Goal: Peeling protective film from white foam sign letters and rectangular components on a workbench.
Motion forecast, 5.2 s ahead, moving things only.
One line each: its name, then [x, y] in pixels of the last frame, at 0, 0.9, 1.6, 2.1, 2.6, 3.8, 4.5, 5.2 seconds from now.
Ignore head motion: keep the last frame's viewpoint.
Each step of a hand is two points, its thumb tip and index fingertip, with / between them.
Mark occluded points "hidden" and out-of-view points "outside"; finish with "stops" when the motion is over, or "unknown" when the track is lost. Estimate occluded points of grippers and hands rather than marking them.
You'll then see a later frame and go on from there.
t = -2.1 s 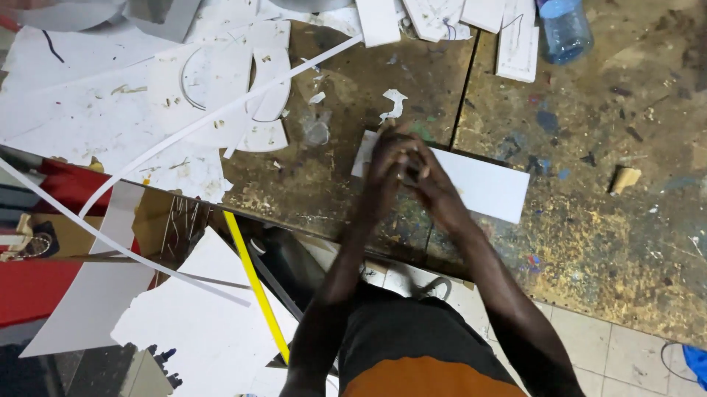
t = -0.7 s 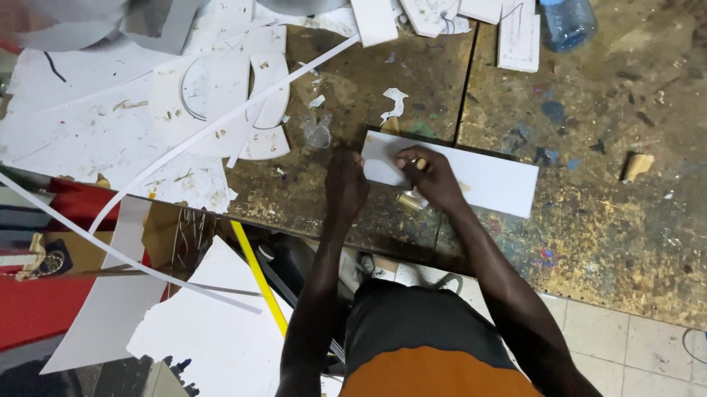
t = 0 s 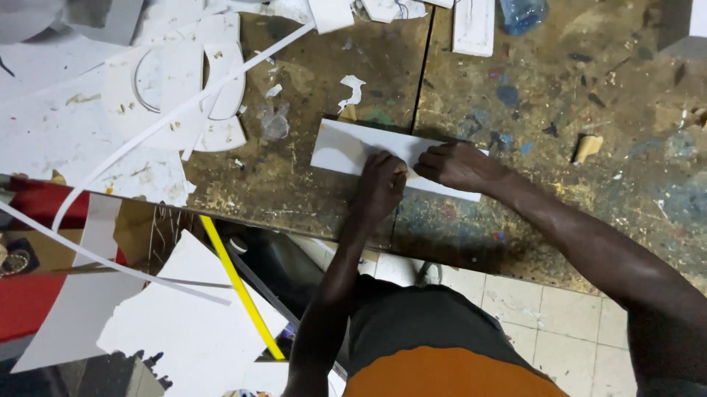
large piece of tan protective film: [411, 173] [439, 180] [436, 184] [436, 182] [436, 185] [363, 174] [394, 139] hidden
curled tan film scrap: [588, 148] [588, 148] [588, 148] [588, 148] [588, 148] [588, 148] [617, 160] [648, 173]
left hand: [406, 174]/[406, 172] [421, 171]/[419, 167] [421, 169]/[408, 168] [421, 176]/[401, 167] [390, 156]/[389, 161] [356, 158]/[359, 162] [401, 131]/[404, 131] [647, 147]/[641, 147]
right hand: [426, 168]/[427, 170] [429, 154]/[428, 145] [431, 159]/[427, 149] [429, 155]/[422, 145] [426, 135]/[421, 123] [396, 141]/[380, 130] [570, 154]/[590, 137] [651, 161]/[676, 159]

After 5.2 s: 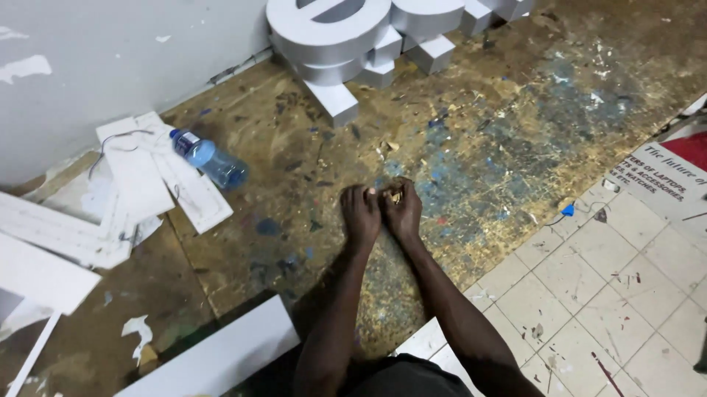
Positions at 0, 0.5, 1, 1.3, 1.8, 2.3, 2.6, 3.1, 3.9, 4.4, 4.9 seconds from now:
white rectangular hollow sign letter: [210, 362] [210, 362] [210, 362] [210, 362] [210, 362] [210, 362] [210, 362] [210, 362] [106, 396] [117, 393] outside
curled tan film scrap: [393, 196] [380, 158] [270, 257] [192, 325] hidden hidden hidden hidden hidden hidden hidden
small tan film scrap: [147, 357] [147, 357] [157, 348] [162, 343] hidden hidden hidden hidden hidden hidden hidden
narrow strip of tan protective film: hidden [181, 395] [181, 395] [181, 395] [181, 395] [181, 395] [181, 395] [181, 395] outside [170, 390] [165, 388]
left hand: [370, 189]/[369, 190] [375, 187]/[371, 189] [183, 299]/[169, 292] [172, 328]/[164, 327] outside outside outside outside outside outside/[105, 388] outside/[105, 384]
right hand: [386, 190]/[394, 180] [371, 150]/[371, 152] [249, 244]/[239, 238] [152, 338]/[149, 325] [101, 389]/[92, 393] outside outside outside [141, 386]/[143, 367] [145, 369]/[141, 361] [152, 371]/[143, 365]

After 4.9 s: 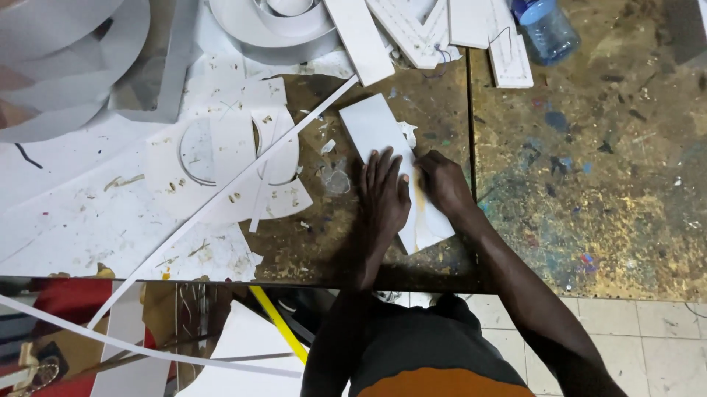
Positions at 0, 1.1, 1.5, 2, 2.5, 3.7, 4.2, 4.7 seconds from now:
narrow strip of tan protective film: [420, 194] [430, 189] [432, 204] [433, 210] [447, 220] [453, 237] [446, 243] [467, 241]
left hand: [407, 177]/[401, 159] [423, 203]/[423, 195] [421, 202]/[426, 200] [425, 209]/[435, 191] [410, 224]/[429, 206] [419, 223]/[426, 215] stops
right hand: [422, 175]/[414, 166] [435, 179]/[434, 181] [438, 209]/[440, 182] [436, 224]/[435, 222] [440, 224]/[443, 229] [451, 245]/[454, 236] [451, 243]/[444, 236] [469, 242]/[460, 237]

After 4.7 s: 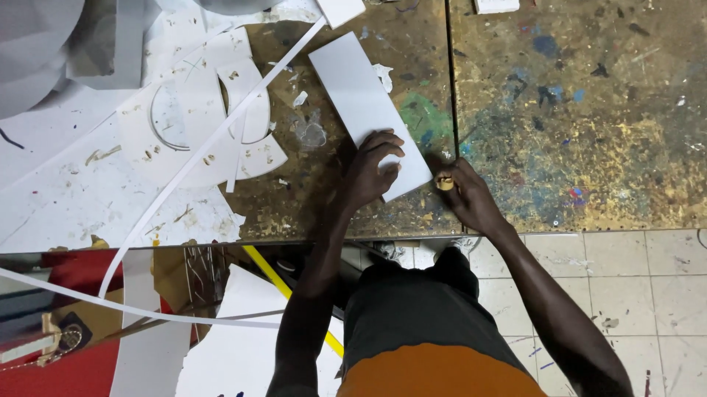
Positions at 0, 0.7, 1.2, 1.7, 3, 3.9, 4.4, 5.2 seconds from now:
narrow strip of tan protective film: [444, 183] [428, 164] [410, 137] [417, 122] [426, 132] hidden hidden [435, 193]
left hand: [397, 167]/[402, 159] [420, 215]/[421, 217] [398, 126]/[401, 122] [395, 128]/[400, 123] [400, 131]/[405, 126] [398, 129]/[402, 124] [400, 130]/[404, 126] [402, 133]/[407, 129]
right hand: [445, 183]/[437, 179] [431, 162]/[422, 160] [418, 139]/[407, 132] [408, 132]/[411, 123] [414, 133]/[408, 116] [420, 149]/[410, 139] [422, 151]/[411, 141] [434, 196]/[426, 176]

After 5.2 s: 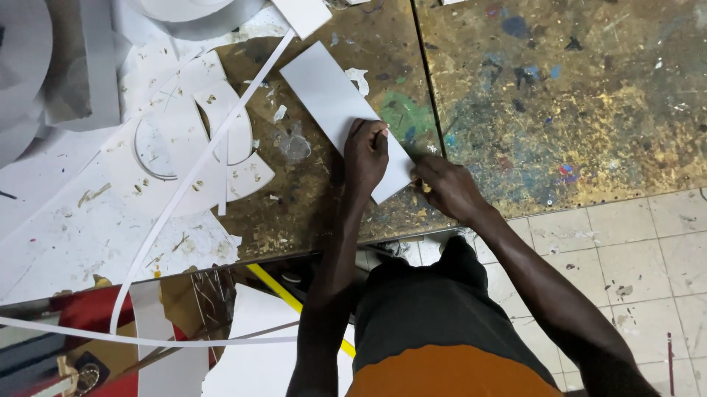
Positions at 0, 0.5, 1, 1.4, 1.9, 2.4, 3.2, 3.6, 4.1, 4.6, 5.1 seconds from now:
white rectangular hollow sign letter: [348, 121] [346, 121] [347, 118] [346, 119] [346, 118] [349, 117] [348, 116] [350, 114] [350, 119] [351, 99] [369, 75]
narrow strip of tan protective film: [425, 187] [427, 194] [424, 198] hidden hidden hidden hidden [430, 163] [444, 148] [461, 122] [479, 96]
left hand: [384, 133]/[388, 129] [383, 132]/[386, 129] [388, 130]/[392, 131] [387, 131]/[391, 130] [389, 130]/[391, 129] [389, 130]/[392, 129] [390, 129]/[394, 128] [384, 124]/[392, 122] [380, 156]/[335, 139] [379, 144]/[336, 127] [371, 94]/[336, 85]
right hand: [425, 191]/[414, 172] [418, 191]/[416, 181] [410, 194]/[418, 181] [404, 190]/[418, 178] [422, 189]/[419, 178] [430, 183]/[420, 170] [423, 184]/[423, 178] [429, 162]/[420, 159] [439, 146]/[438, 142] [405, 158]/[399, 134] [416, 105]/[419, 99]

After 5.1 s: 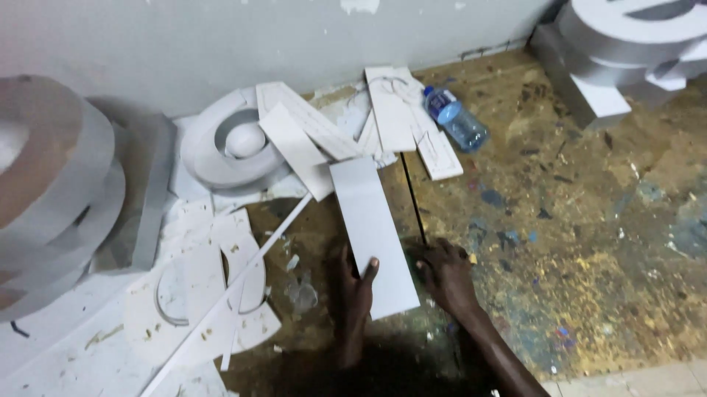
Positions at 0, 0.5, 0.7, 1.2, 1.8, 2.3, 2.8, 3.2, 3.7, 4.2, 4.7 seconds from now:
white rectangular hollow sign letter: [374, 237] [369, 182] [365, 199] [379, 224] [364, 269] [351, 281] [342, 284] [349, 283] [350, 273] [362, 276] [448, 230]
white rectangular backing panel with wires: [391, 109] [391, 109] [402, 115] [404, 178] [380, 221] [375, 235] [357, 269] [357, 273] [352, 267] [362, 271] hidden
narrow strip of tan protective film: [472, 258] [427, 154] [437, 153] hidden hidden hidden hidden hidden hidden hidden hidden
left hand: [377, 255]/[346, 242] [359, 198]/[339, 184] [353, 215]/[336, 200] [376, 322]/[359, 302] [378, 283]/[345, 262] [352, 315]/[326, 290] [357, 310]/[331, 289] [362, 317]/[337, 290] [367, 317]/[333, 291] [375, 314]/[344, 292] [443, 282]/[426, 252]
right hand: [417, 263]/[419, 256] [378, 147]/[404, 124] [392, 139]/[403, 123] [457, 227]/[435, 214] [431, 283]/[410, 254] [414, 312]/[403, 279] [379, 348]/[381, 320] [375, 346]/[380, 315] [373, 348]/[373, 327] [407, 329]/[409, 293] [457, 336]/[469, 304]

